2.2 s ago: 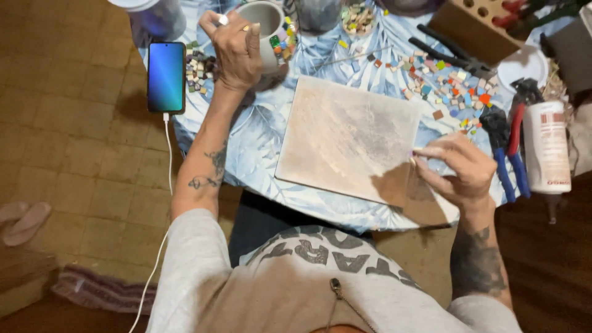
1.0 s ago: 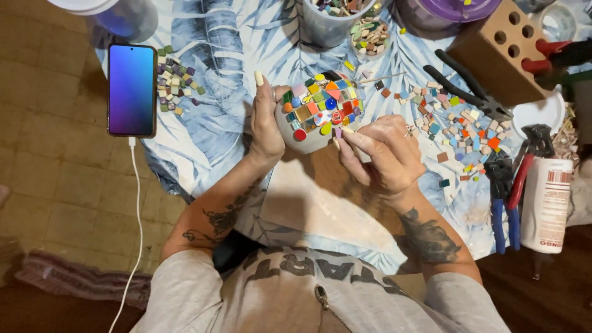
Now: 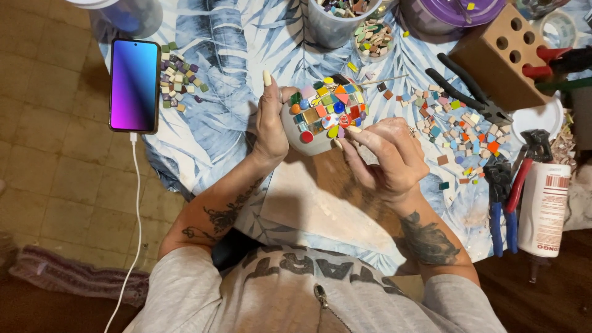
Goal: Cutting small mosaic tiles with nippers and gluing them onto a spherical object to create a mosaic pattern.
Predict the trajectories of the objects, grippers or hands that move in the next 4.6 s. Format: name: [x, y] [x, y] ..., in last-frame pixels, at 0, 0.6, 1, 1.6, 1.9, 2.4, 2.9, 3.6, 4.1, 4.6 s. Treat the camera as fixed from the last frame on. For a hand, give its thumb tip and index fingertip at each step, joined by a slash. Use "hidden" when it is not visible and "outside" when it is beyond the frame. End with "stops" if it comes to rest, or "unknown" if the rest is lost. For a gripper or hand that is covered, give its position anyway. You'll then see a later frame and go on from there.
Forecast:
right hand: [342, 137]/[349, 134] [342, 138]/[347, 141] [342, 136]/[347, 141] [346, 144]/[356, 136] [343, 155]/[348, 151] [344, 146]/[342, 152] [338, 145]/[339, 147] [344, 141]/[354, 138] [343, 139]/[352, 136] [342, 140]/[350, 135]

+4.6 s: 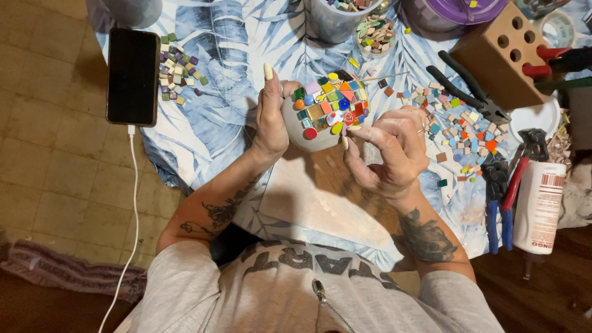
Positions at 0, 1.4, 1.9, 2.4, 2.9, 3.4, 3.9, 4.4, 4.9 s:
round mosaic pot: [326, 110] [326, 112] [326, 111] [325, 111] [325, 111] [326, 111] [323, 111] [298, 96] [293, 96]
small lilac tile: [344, 130] [344, 135] [344, 132] [344, 131] [344, 132] [344, 132] [341, 131] [306, 120] [297, 120]
left hand: [265, 76]/[294, 114] [267, 77]/[289, 113] [265, 77]/[292, 115] [267, 76]/[293, 113] [267, 72]/[292, 112] [266, 70]/[292, 113] [265, 68]/[296, 106] [237, 56]/[277, 79] [231, 56]/[256, 83]
right hand: [347, 136]/[355, 130] [343, 139]/[351, 135] [346, 135]/[354, 136] [344, 135]/[353, 135] [359, 144]/[358, 136] [359, 140]/[351, 135] [373, 146]/[371, 139] [505, 112]/[503, 111] [522, 111]/[519, 112]

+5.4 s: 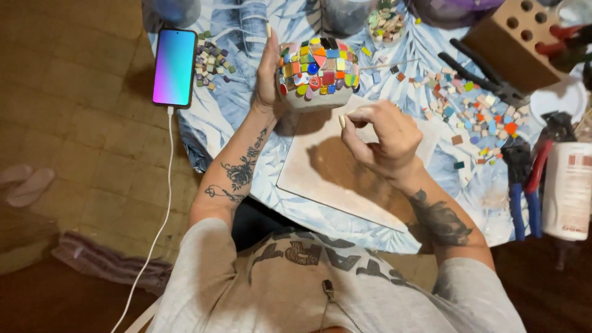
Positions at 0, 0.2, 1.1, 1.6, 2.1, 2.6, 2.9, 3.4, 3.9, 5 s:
round mosaic pot: [318, 74] [324, 83] [329, 86] [327, 87] [261, 56] [213, 53] [201, 65] [187, 79] [197, 91] [290, 75]
small lilac tile: [309, 94] [316, 106] [323, 109] [321, 110] hidden hidden hidden hidden hidden [280, 101]
left hand: [272, 33]/[294, 63] [280, 39]/[298, 71] [283, 41]/[293, 76] [280, 42]/[302, 70] [212, 10]/[238, 47] outside/[201, 38] [178, 0]/[198, 42] [186, 11]/[201, 55] [266, 51]/[246, 61] [222, 14]/[255, 66]
right hand: [348, 113]/[351, 119] [343, 115]/[351, 122] [347, 108]/[357, 122] [342, 111]/[355, 123] [309, 171]/[323, 173] [309, 170]/[324, 171] [308, 171]/[324, 171] [305, 166]/[321, 170] [305, 165]/[320, 169] [297, 203]/[319, 203]

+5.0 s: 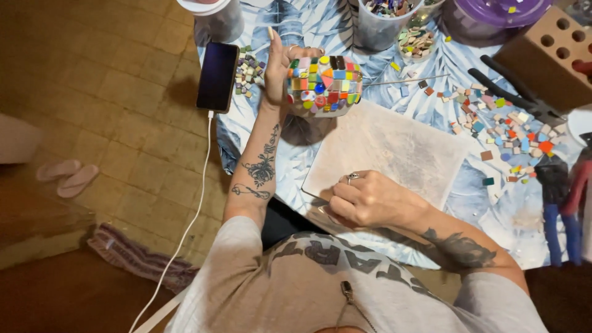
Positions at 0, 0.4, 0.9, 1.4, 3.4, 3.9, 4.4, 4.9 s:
round mosaic pot: [324, 86] [327, 75] [328, 72] [325, 73] [299, 70] stops
small lilac tile: [314, 109] [325, 97] [327, 96] [327, 96] hidden hidden hidden hidden
left hand: [269, 31]/[294, 77] [275, 35]/[291, 69] [275, 36]/[294, 68] [276, 34]/[294, 70] [431, 114]/[428, 102] [422, 124]/[423, 111] [425, 128]/[429, 117] [416, 131]/[421, 124]
right hand: [325, 204]/[346, 206] [324, 206]/[342, 205] [323, 201]/[341, 203] [325, 200]/[341, 203] outside [487, 127]/[505, 116] [480, 123]/[489, 119] [495, 117]/[493, 117]

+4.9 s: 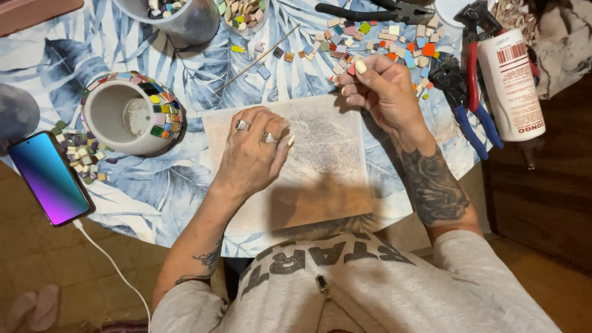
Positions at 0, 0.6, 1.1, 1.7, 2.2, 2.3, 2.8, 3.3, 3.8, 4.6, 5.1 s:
small red tile: [352, 69] [344, 77] [342, 159] [338, 268] [351, 264] [349, 261] [347, 267] [347, 274] [348, 281] [351, 293] [350, 305]
white glue bottle: [511, 86] [511, 86] [511, 86] [511, 81] [531, 205] [518, 209] [505, 203] [500, 215] [499, 225] [507, 196] [513, 191]
left hand: [286, 136]/[284, 129] [291, 144]/[289, 132] [326, 235]/[327, 222] [344, 268]/[330, 255] [357, 265]/[333, 254] [355, 262]/[330, 253] [345, 265]/[326, 260] [346, 273]/[324, 269] [349, 284]/[324, 268] [354, 294]/[325, 284] [356, 308]/[324, 299]
right hand: [357, 69]/[356, 70] [349, 83]/[343, 75] [321, 227]/[319, 226] [496, 115]/[533, 101] [503, 273]/[563, 190] [476, 294]/[573, 194] [444, 266]/[568, 202] [449, 233]/[546, 258] [448, 238]/[544, 268] [466, 245]/[585, 203] [486, 247]/outside

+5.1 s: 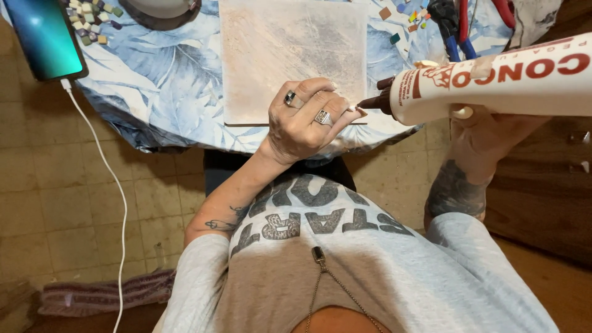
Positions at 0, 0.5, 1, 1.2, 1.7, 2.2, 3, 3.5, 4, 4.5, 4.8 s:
round mosaic pot: [160, 5] [160, 5] [160, 5] [160, 5] [160, 5] [160, 5] outside outside outside outside outside
small lilac tile: hidden hidden hidden hidden hidden hidden hidden hidden outside outside [216, 1]
small red tile: [360, 111] [355, 111] [346, 96] [335, 77] [319, 64] [360, 43] [379, 51] outside outside outside outside
white glue bottle: [495, 81] [493, 80] [502, 21] [500, 17] [494, 6] stops
left hand: [366, 110]/[334, 110] [368, 111]/[337, 110] [339, 87]/[336, 94] [324, 69]/[331, 84] [314, 61]/[336, 68] [274, 86]/[293, 105] outside outside outside outside outside
right hand: [476, 97]/[558, 95] [460, 106]/[563, 97] [515, 16]/[520, 20] outside [319, 72]/[324, 59] [359, 39]/[362, 33] [380, 49]/[384, 41] outside outside outside outside

